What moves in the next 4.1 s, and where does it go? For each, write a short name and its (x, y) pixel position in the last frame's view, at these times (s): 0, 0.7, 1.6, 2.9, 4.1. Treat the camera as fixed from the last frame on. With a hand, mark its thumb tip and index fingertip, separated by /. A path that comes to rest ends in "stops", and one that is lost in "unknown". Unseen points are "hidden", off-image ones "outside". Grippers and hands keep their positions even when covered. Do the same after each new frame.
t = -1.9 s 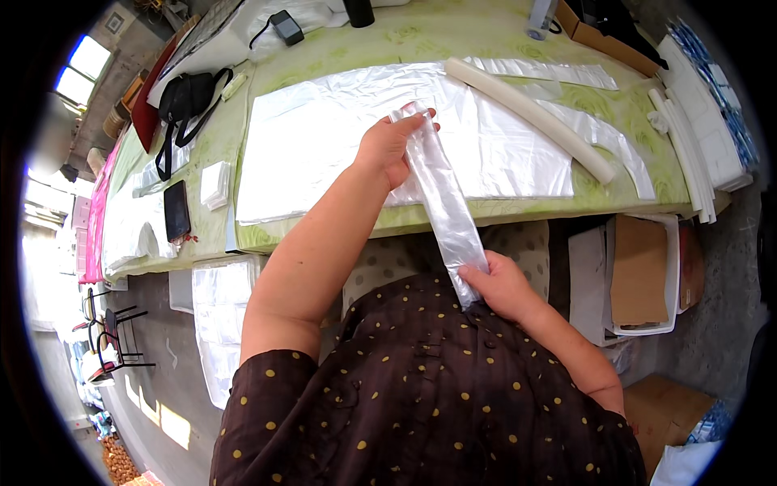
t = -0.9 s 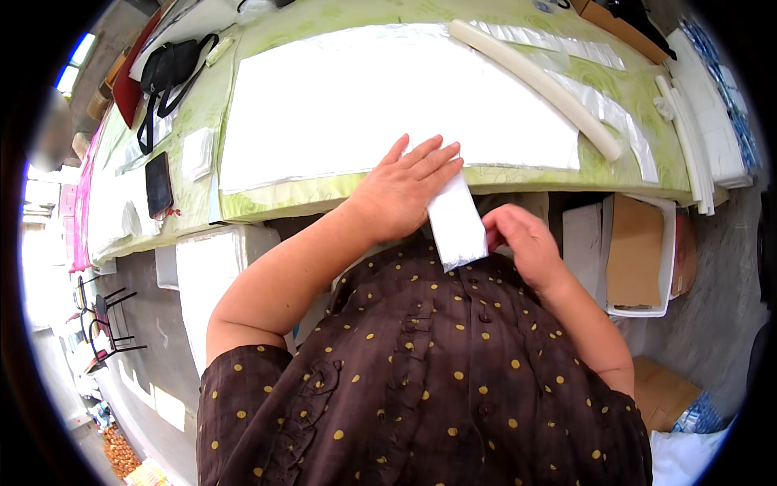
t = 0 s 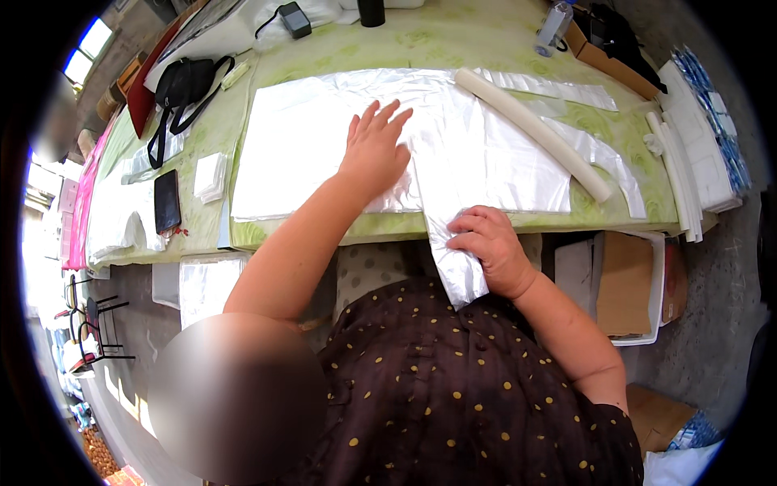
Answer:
thin white plastic apron: (444, 209) (431, 171) (441, 213) (452, 184) (436, 285)
left hand: (396, 146)/(406, 112) (421, 210)/(410, 156) (425, 257)/(444, 204) (452, 215)/(451, 166) (417, 271)/(417, 259)
right hand: (463, 253)/(456, 245) (437, 178)/(446, 167) (453, 256)/(456, 228) (463, 188)/(466, 161) (453, 261)/(456, 249)

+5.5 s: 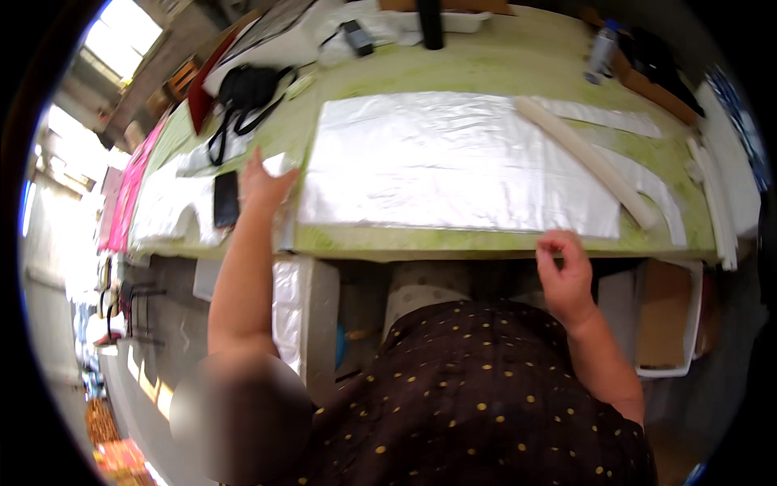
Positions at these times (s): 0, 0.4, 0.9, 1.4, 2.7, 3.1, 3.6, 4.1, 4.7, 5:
white rolling tube: (591, 158) (588, 163) (530, 200) (526, 204) (523, 200) (517, 196) (509, 194) (504, 200) (478, 192) (463, 192)
thin white plastic apron: (486, 162) (486, 162) (486, 162) (524, 176) (479, 183) (490, 171) (516, 176) (515, 177) (507, 173) (501, 171)
left hand: (295, 172)/(255, 147) (442, 197)/(439, 146) (540, 217)/(544, 200) (578, 217)/(574, 209) (346, 152)/(344, 158) (463, 131)/(464, 124) (499, 180)/(507, 144) (517, 209)/(521, 186) (483, 194)/(491, 182) (467, 207)/(474, 189)
right hand: (541, 253)/(542, 239) (611, 216)/(616, 185) (566, 254)/(585, 220) (591, 257)/(595, 241) (549, 273)/(549, 254) (522, 280)/(518, 263) (505, 285)/(504, 265) (503, 304)/(503, 267) (529, 242)/(539, 211) (486, 173)/(489, 146)

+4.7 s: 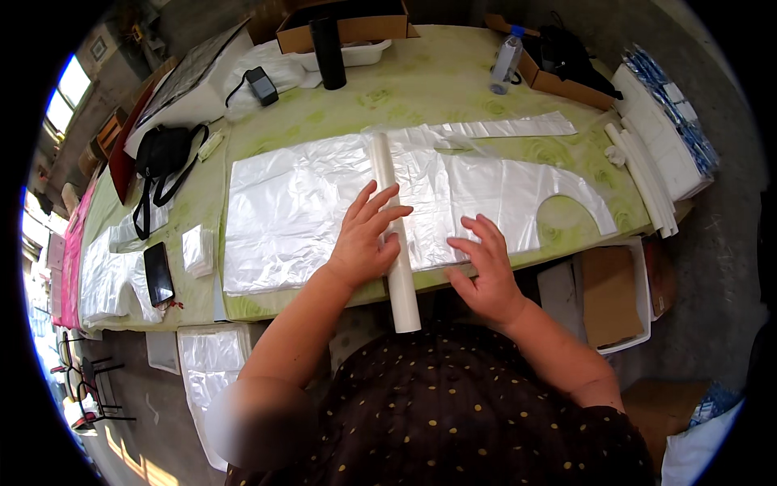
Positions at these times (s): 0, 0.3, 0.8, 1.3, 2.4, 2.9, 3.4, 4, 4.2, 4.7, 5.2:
white rolling tube: (393, 228) (379, 232) (377, 234) (374, 233) (360, 231) (344, 235) (310, 239) (246, 247) (239, 247) (356, 265) (367, 278)
thin white plastic apron: (419, 204) (413, 201) (417, 208) (416, 208) (361, 211) (336, 210) (304, 214) (242, 222) (236, 222) (353, 237) (364, 260)
left hand: (394, 235)/(401, 221) (381, 251)/(385, 232) (382, 251)/(382, 235) (382, 249)/(380, 235) (316, 202)/(321, 190) (326, 198)/(324, 183) (304, 240)/(309, 230) (261, 248)/(232, 220) (255, 245)/(223, 216) (349, 253)/(350, 226) (365, 274)/(364, 247)
right hand: (447, 273)/(452, 243) (396, 211)/(397, 183) (538, 147)/(558, 146) (465, 186)/(468, 157) (342, 316)/(335, 307) (310, 317)/(305, 311) (365, 327)/(357, 322) (399, 337)/(391, 333) (405, 336)/(398, 332) (397, 317)/(384, 297) (384, 297)/(380, 309)

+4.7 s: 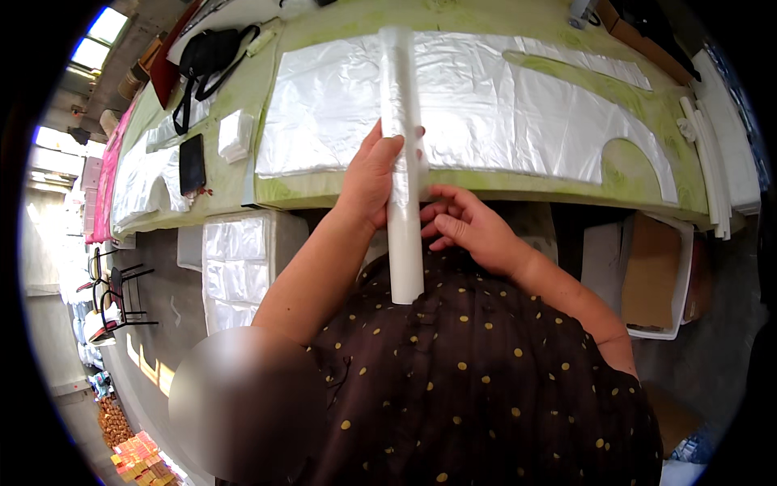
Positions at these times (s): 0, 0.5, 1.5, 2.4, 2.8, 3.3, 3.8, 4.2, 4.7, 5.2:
white rolling tube: (402, 164) (408, 180) (476, 142) (497, 178) (497, 192) (556, 306) (525, 166) (526, 78) (535, 78) (535, 78)
thin white plastic apron: (402, 128) (410, 151) (463, 120) (478, 149) (472, 156) (457, 141) (466, 165) (468, 163) (465, 171) (471, 176)
left hand: (395, 140)/(400, 116) (410, 165)/(413, 140) (474, 116)/(411, 70) (427, 80)/(426, 84) (414, 77)/(413, 81) (413, 69)/(406, 59) (445, 216)/(477, 166) (444, 203)/(481, 173) (447, 195)/(471, 162) (448, 198)/(466, 158)
right hand: (436, 218)/(426, 196) (426, 193)/(420, 207) (500, 212)/(516, 195) (524, 235)/(536, 223) (517, 260)/(527, 235) (576, 353)/(582, 331) (584, 235)/(592, 204) (565, 125)/(571, 97) (495, 203)/(488, 166) (492, 194)/(472, 172)

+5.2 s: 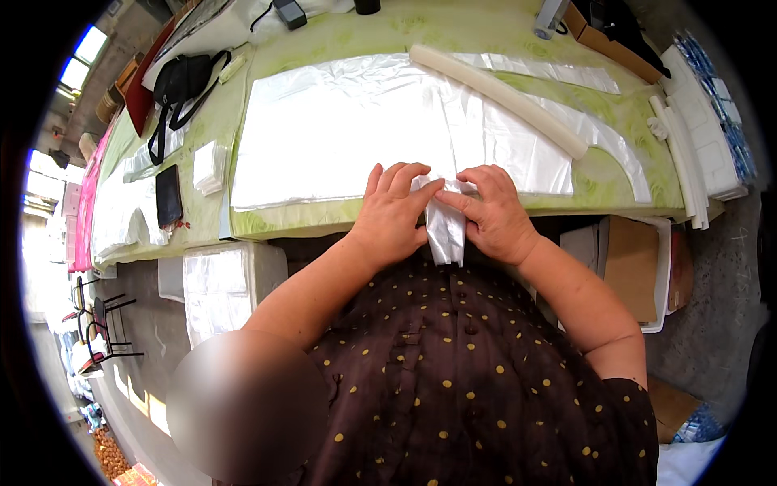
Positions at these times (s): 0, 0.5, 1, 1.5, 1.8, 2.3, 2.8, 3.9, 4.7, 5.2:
thin white plastic apron: (443, 198) (448, 191) (435, 144) (438, 150) (442, 181) (447, 174) (440, 144) (422, 240) (334, 224) (225, 212)
left hand: (421, 221)/(437, 180) (428, 214)/(433, 157) (430, 188)/(410, 131) (453, 194)/(433, 133) (434, 231)/(446, 176) (426, 187)/(429, 156) (423, 160)/(411, 131) (420, 220)/(431, 215) (326, 234)/(325, 215) (214, 220)/(210, 208)
right hand: (465, 214)/(443, 195) (461, 203)/(456, 198) (435, 147)/(441, 145) (450, 161)/(453, 140) (463, 210)/(462, 189) (472, 190)/(464, 174) (459, 156)/(467, 163) (446, 241)/(440, 209) (441, 223)/(442, 212) (446, 227)/(444, 218)

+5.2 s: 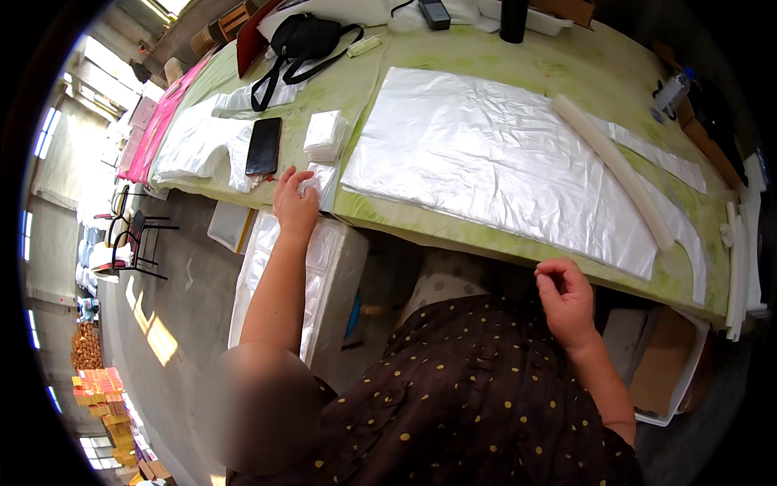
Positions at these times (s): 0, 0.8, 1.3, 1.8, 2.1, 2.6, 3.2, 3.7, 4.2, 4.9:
white rolling tube: (619, 166) (591, 205) (579, 202) (579, 202) (579, 202) (579, 202) (579, 202) (579, 202) (570, 199) (533, 191)
thin white plastic apron: (540, 164) (540, 164) (547, 188) (544, 191) (544, 190) (558, 199) (561, 185) (547, 187) (556, 189) (559, 192)
left hand: (302, 189)/(302, 176) (591, 253)/(607, 226) (625, 253)/(623, 237) (622, 249)/(618, 239) (624, 239)/(618, 231) (641, 232)/(628, 219) (566, 109)/(557, 95) (511, 130)/(502, 116) (552, 186)/(561, 156) (548, 201)/(557, 176)
right hand: (542, 275)/(544, 267) (579, 290)/(604, 252) (591, 286)/(597, 256) (607, 301)/(611, 281) (611, 302)/(615, 286) (655, 220)/(675, 196) (662, 221)/(678, 205) (660, 226)/(660, 216) (585, 262)/(587, 244) (573, 213)/(582, 190)

